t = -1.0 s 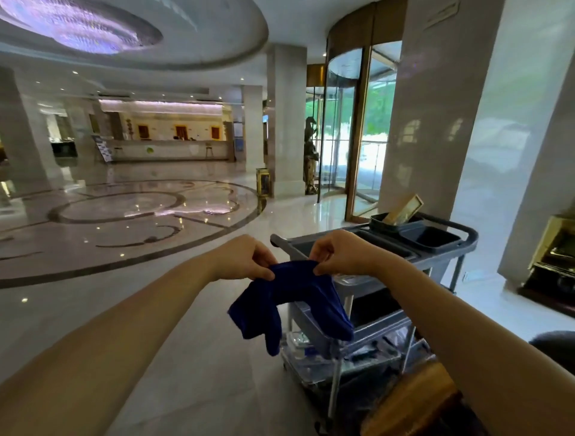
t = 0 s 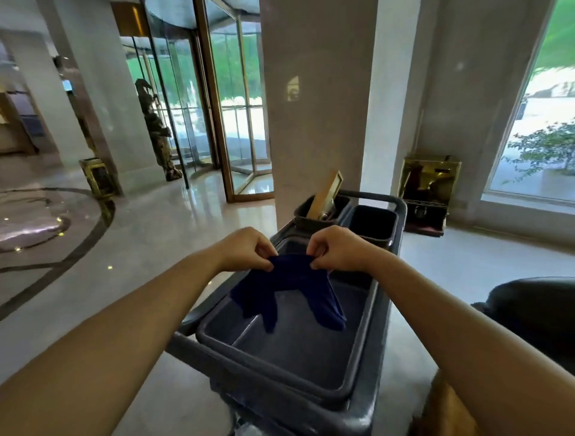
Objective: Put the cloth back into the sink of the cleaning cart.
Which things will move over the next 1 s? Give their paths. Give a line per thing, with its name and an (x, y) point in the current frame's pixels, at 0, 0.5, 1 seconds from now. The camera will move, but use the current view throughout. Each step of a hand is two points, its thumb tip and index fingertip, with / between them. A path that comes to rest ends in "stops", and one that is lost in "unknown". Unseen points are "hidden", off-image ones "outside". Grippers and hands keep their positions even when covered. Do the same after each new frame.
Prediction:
dark blue cloth: (289, 279) (298, 296) (304, 331)
left hand: (272, 267)/(280, 263) (287, 288)/(295, 288) (297, 323)/(303, 320)
right hand: (310, 266)/(305, 259) (317, 296)/(314, 290) (319, 337)/(318, 328)

